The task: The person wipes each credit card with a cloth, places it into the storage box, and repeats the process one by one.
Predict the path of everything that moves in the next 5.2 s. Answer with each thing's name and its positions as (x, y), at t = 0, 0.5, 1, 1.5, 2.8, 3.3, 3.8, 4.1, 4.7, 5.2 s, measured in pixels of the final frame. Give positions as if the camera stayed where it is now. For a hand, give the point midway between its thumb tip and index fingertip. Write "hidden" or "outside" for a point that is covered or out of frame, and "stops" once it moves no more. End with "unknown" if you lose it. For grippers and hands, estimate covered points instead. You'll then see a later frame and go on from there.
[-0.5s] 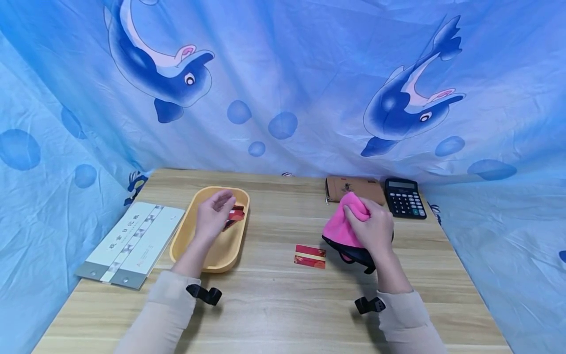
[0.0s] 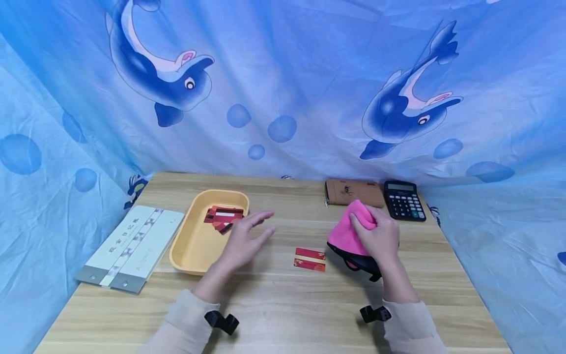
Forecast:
red credit card: (310, 260) (310, 260) (310, 259) (310, 259) (304, 238) (300, 210) (302, 206) (309, 201) (313, 203) (293, 211)
pink and black cloth: (352, 237) (357, 241) (355, 241) (356, 241) (353, 239) (342, 234) (317, 234) (310, 236) (308, 236) (326, 229)
left hand: (268, 222) (291, 245) (299, 259) (299, 258) (290, 241) (284, 212) (297, 212) (293, 212) (293, 211) (275, 206)
right hand: (353, 212) (360, 216) (356, 215) (357, 214) (356, 215) (339, 209) (305, 209) (301, 210) (296, 213) (322, 204)

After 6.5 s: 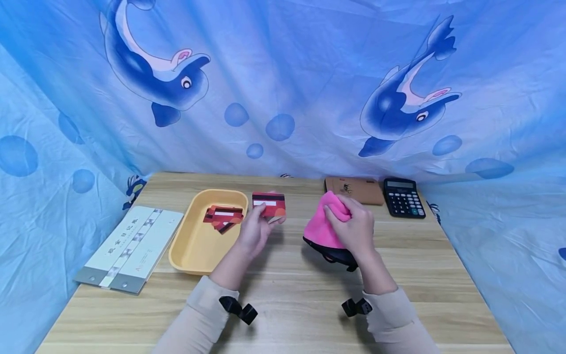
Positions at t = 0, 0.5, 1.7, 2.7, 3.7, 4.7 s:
red credit card: (269, 205) (286, 211) (294, 206) (295, 211) (253, 196) (228, 212)
pink and black cloth: (326, 228) (317, 233) (312, 233) (311, 231) (335, 231) (342, 234)
left hand: (265, 202) (280, 211) (292, 213) (289, 212) (236, 196) (207, 212)
right hand: (325, 202) (313, 209) (299, 208) (305, 206) (331, 204) (340, 208)

